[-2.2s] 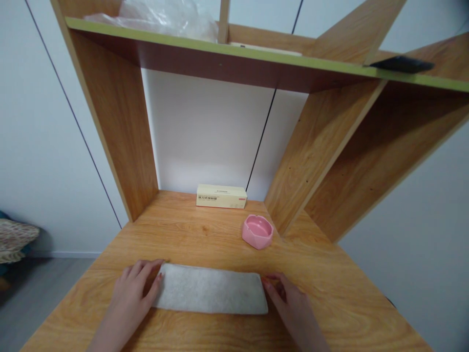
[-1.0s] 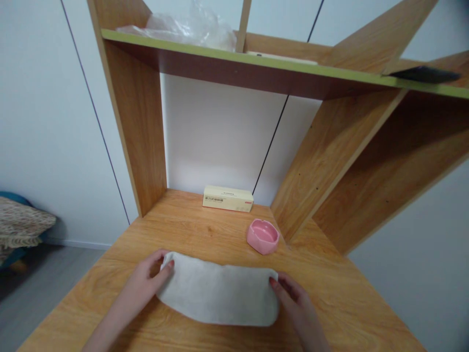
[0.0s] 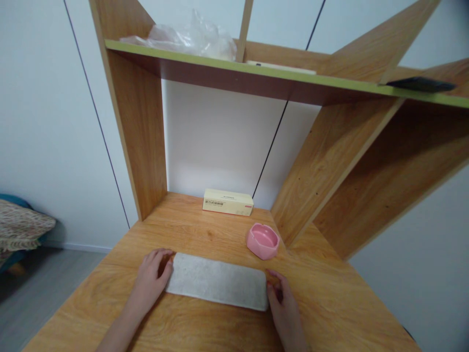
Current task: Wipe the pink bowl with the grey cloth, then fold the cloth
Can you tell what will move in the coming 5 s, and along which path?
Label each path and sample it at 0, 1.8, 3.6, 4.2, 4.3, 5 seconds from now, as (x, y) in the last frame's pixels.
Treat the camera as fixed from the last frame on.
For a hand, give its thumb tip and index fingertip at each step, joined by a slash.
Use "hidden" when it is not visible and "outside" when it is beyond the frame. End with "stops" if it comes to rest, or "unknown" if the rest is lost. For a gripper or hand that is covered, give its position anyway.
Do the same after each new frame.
grey cloth: (217, 281) (203, 277) hidden (203, 295) stops
left hand: (171, 261)/(174, 257) (163, 244)/(171, 245) unknown
right hand: (271, 284)/(269, 275) (250, 278)/(247, 264) unknown

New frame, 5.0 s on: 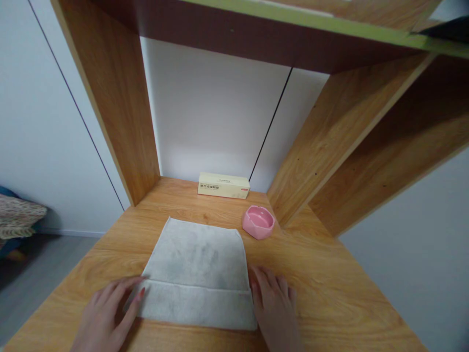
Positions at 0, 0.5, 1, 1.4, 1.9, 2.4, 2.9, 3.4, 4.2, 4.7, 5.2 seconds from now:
grey cloth: (200, 271) (200, 270) (199, 269) (199, 270) (199, 270) (199, 269) (204, 274) (205, 269) (204, 268) (209, 287) (208, 283)
left hand: (147, 295)/(144, 285) (147, 281)/(142, 282) (130, 318)/(147, 295) (136, 292)/(144, 278) (152, 269)/(149, 266) (132, 296)/(141, 288) (147, 286)/(148, 288) (154, 263)/(154, 252) (139, 282)/(155, 271) (151, 286)/(153, 286) (159, 256)/(159, 250)
right hand: (255, 283)/(250, 271) (247, 287)/(250, 291) (268, 323)/(247, 296) (265, 311)/(248, 294) (249, 291)/(250, 291) (256, 312)/(241, 301) (261, 292)/(251, 286) (260, 277)/(254, 270) (267, 300)/(253, 283) (266, 297)/(257, 291) (269, 277)/(265, 269)

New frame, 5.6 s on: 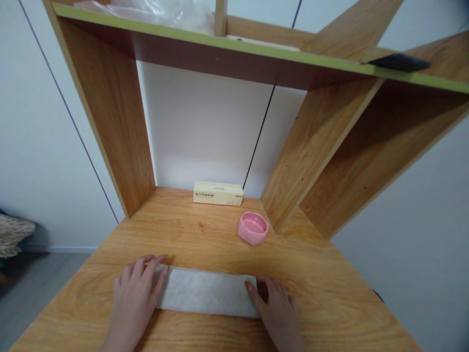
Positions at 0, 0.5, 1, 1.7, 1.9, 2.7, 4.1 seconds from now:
grey cloth: (207, 291) (207, 291) (201, 283) (174, 289) (182, 286) (264, 258) (264, 258)
left hand: (166, 272)/(166, 261) (197, 294)/(204, 285) (192, 301)/(201, 282) (137, 313)/(148, 301) (139, 313)/(151, 298) (193, 256)/(198, 255) (195, 237)/(198, 236)

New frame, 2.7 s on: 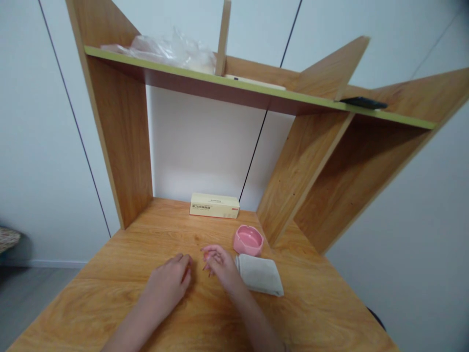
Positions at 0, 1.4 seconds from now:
left hand: (188, 271)/(194, 271) (191, 251)/(194, 251)
right hand: (208, 255)/(207, 252) (200, 263)/(198, 268)

